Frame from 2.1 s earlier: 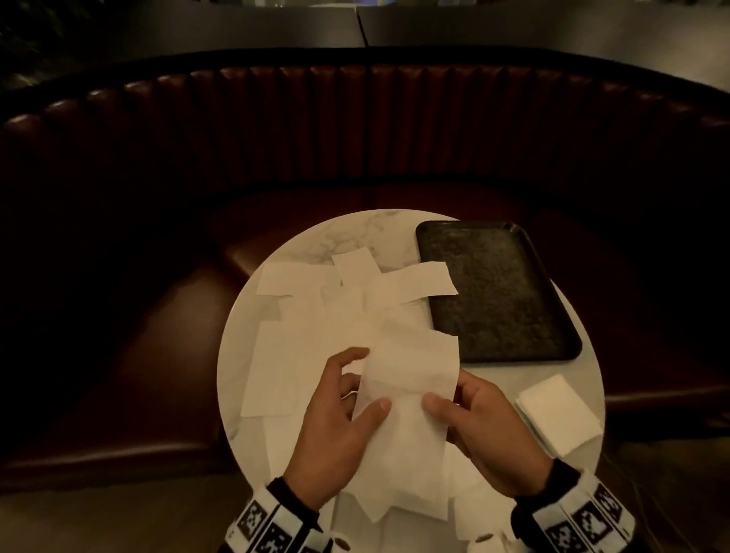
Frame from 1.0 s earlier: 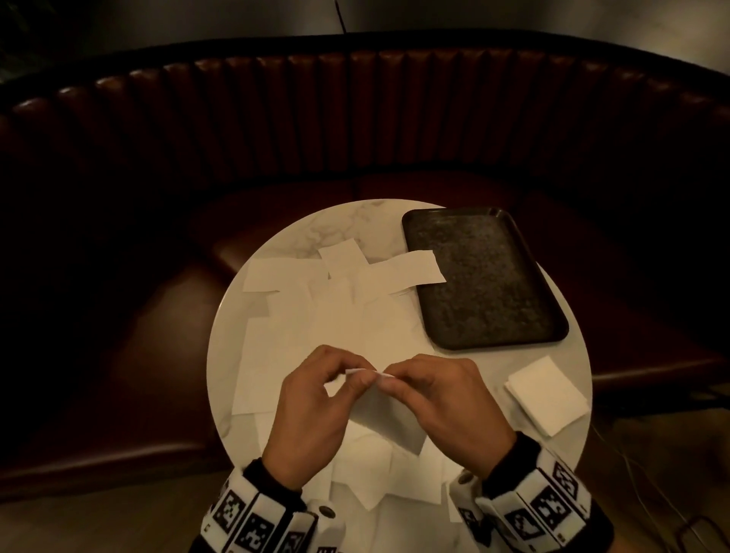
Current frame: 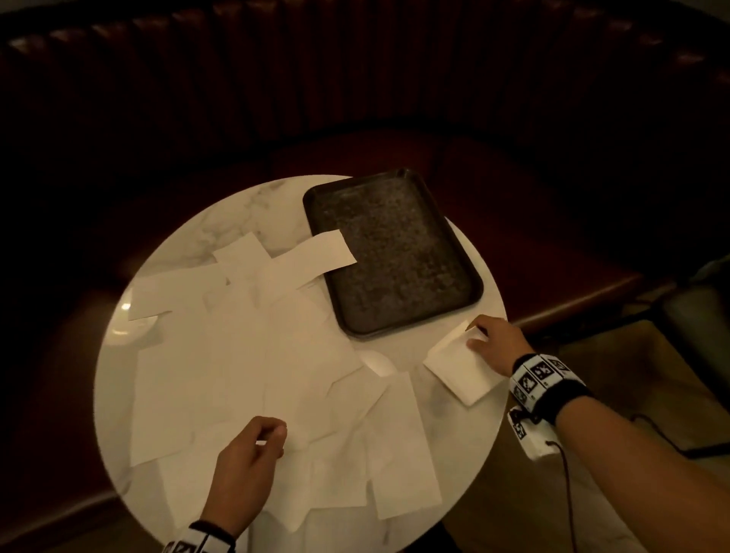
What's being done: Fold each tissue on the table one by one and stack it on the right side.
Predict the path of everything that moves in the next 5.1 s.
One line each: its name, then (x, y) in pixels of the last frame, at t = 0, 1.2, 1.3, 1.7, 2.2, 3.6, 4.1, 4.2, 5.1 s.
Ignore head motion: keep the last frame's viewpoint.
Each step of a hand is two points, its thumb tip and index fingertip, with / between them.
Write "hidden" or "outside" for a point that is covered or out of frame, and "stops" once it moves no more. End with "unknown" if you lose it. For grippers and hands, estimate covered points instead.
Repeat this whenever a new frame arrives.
white paper tissue: hidden (194, 389) (172, 393) (140, 456) (97, 492) (341, 407) (464, 360) (459, 364) (459, 364)
white paper tissue: (163, 401) (163, 401) (163, 401) (163, 401) (163, 401) (163, 401) (163, 401) (163, 401) (129, 393)
left hand: (281, 431)/(288, 434) (227, 466)/(216, 428) (210, 457)/(210, 431) (177, 402)/(198, 403) (183, 431)/(171, 415) (261, 408)/(271, 406) (184, 415)/(174, 417) (171, 415)/(146, 419) (135, 426)/(125, 424)
right hand: (471, 342)/(471, 333) (238, 380)/(266, 370) (231, 383)/(237, 384) (244, 422)/(227, 404) (247, 411)/(249, 432) (383, 387)/(374, 373) (477, 348)/(479, 328) (475, 353)/(482, 326) (360, 422)/(350, 398)

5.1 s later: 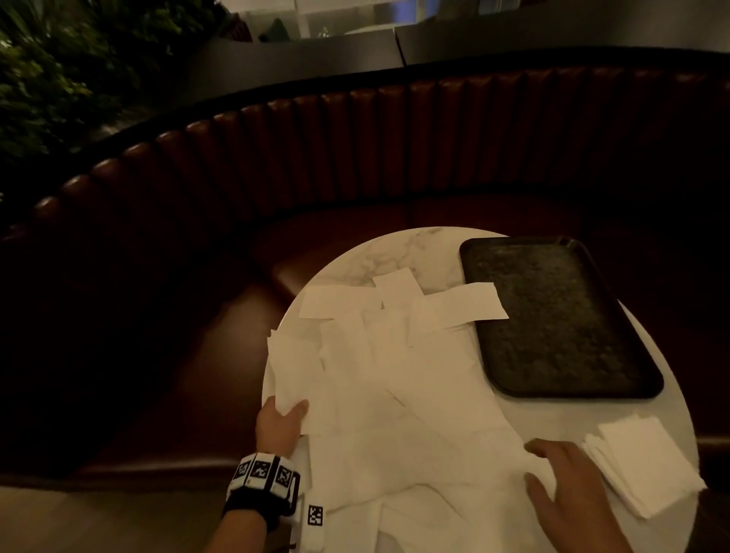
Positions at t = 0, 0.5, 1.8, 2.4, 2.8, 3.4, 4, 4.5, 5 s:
white paper tissue: (297, 379) (393, 421) (437, 462) (480, 493) (670, 475) (667, 465) stops
white paper tissue: hidden hidden hidden hidden hidden hidden (439, 402) (434, 416) (453, 432)
left hand: (303, 408)/(293, 403) (405, 453)/(382, 412) (427, 443)/(435, 437) (443, 451)/(461, 464) (422, 485)/(427, 481) (385, 484)/(360, 450) (380, 498)/(365, 448) (408, 407)/(429, 415) (447, 428)/(400, 359)
right hand: (526, 485)/(518, 455) (418, 410)/(433, 370) (439, 456)/(443, 429) (508, 486)/(502, 464) (675, 446)/(670, 446) (553, 443)/(553, 427) (449, 427)/(446, 412) (452, 426)/(445, 428) (479, 430)/(490, 386)

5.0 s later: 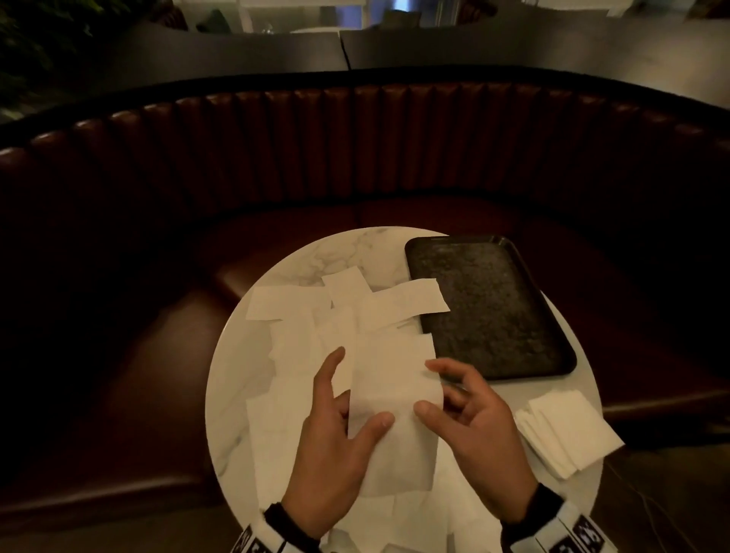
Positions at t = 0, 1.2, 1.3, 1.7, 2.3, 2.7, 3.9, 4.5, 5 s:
white paper tissue: (394, 413) (388, 463) (396, 469) (450, 458) (582, 427) stops
white paper tissue: hidden hidden hidden hidden hidden hidden (411, 446) (378, 443) (392, 505)
left hand: (390, 412)/(345, 350) (366, 416)/(379, 423) (369, 417)/(380, 425) (407, 405)/(415, 412) (333, 483)/(319, 467) (344, 480)/(327, 444) (389, 426)/(392, 416) (359, 416)/(365, 391) (381, 417)/(384, 425)
right hand: (420, 411)/(428, 369) (380, 426)/(375, 427) (386, 423)/(382, 428) (475, 437)/(477, 411) (583, 412)/(579, 393) (438, 427)/(436, 401) (441, 426)/(431, 403) (425, 427)/(407, 414) (445, 443)/(417, 421)

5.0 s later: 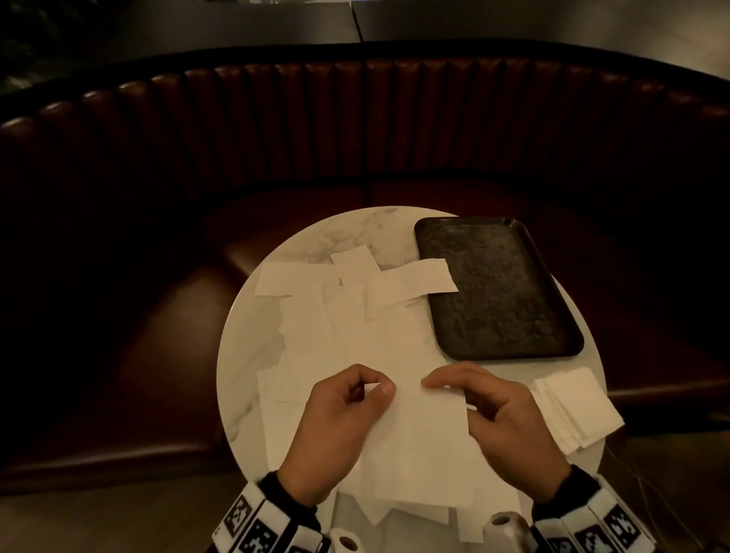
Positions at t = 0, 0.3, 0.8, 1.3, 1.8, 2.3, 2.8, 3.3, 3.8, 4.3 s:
white paper tissue: (417, 442) (418, 442) (479, 429) (595, 399) (587, 401) stops
white paper tissue: hidden hidden hidden hidden (346, 424) (343, 422) (364, 408) (400, 443) (402, 410) (428, 401)
left hand: (393, 383)/(395, 392) (401, 391)/(405, 399) (428, 398)/(428, 411) (375, 421)/(382, 429) (347, 452)/(311, 407) (330, 447)/(324, 421) (353, 434)/(355, 430) (370, 436)/(367, 385) (382, 378)/(386, 384) (379, 391)/(394, 386)
right hand: (454, 411)/(428, 388) (394, 399)/(392, 395) (471, 406)/(463, 398) (589, 385)/(592, 381) (555, 386)/(568, 378) (481, 450)/(473, 434) (396, 393)/(386, 412) (420, 421)/(408, 424) (444, 369)/(421, 381) (444, 400)/(430, 382)

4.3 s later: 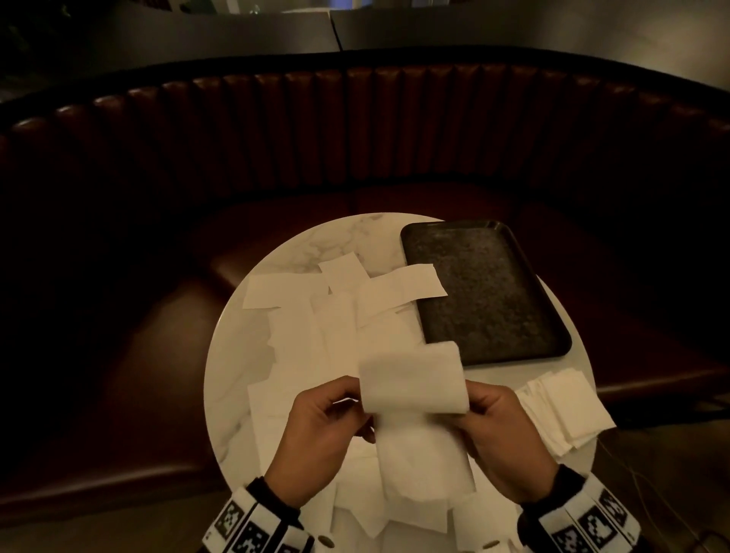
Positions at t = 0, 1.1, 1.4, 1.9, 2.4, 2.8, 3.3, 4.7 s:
white paper tissue: (417, 413) (440, 461) (452, 447) (586, 408) (584, 400) stops
white paper tissue: hidden hidden hidden hidden hidden (342, 328) (321, 323) (432, 443)
left hand: (367, 406)/(382, 399) (425, 416)/(426, 422) (432, 408)/(441, 420) (478, 423)/(475, 423) (398, 427)/(403, 431) (344, 486)/(347, 480) outside (406, 411)/(408, 407)
right hand: (434, 411)/(419, 394) (424, 417)/(420, 415) (495, 403)/(488, 407) (593, 382)/(585, 381) (555, 376)/(566, 356) (367, 366)/(370, 352) (306, 344)/(316, 336) (443, 420)/(444, 399)

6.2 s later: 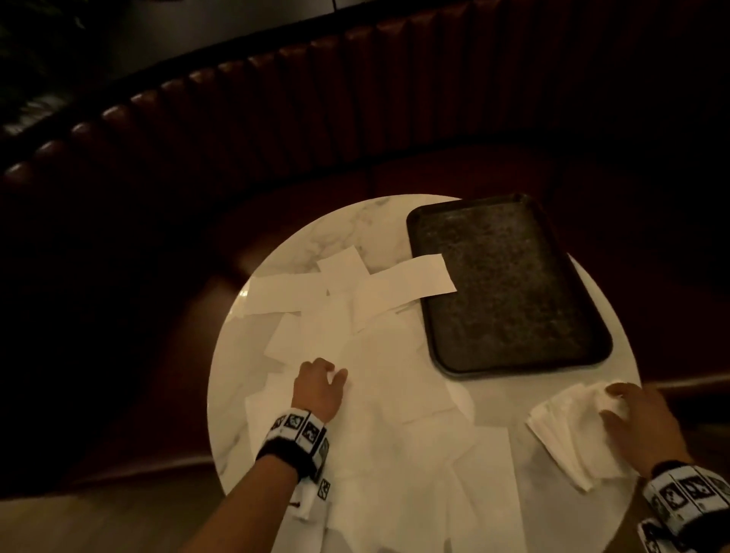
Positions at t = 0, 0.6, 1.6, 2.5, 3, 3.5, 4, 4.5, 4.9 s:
white paper tissue: (325, 340) (330, 321) (302, 503) outside (440, 493) (602, 435) stops
white paper tissue: hidden hidden hidden hidden hidden hidden (357, 363) (362, 365) (330, 417)
left hand: (343, 370)/(333, 371) (337, 335)/(309, 335) (285, 474)/(295, 463) (274, 485)/(287, 495) (344, 442)/(366, 451) (326, 424)/(328, 431) (364, 368)/(339, 342) (363, 361)/(353, 358) (346, 420)/(354, 392)
right hand: (608, 423)/(610, 403) (526, 455)/(522, 426) (360, 468)/(327, 474) (332, 482)/(323, 496) (469, 465)/(459, 457) (610, 422)/(626, 404) (569, 449)/(579, 415) (487, 488)/(471, 451) (369, 403)/(372, 384)

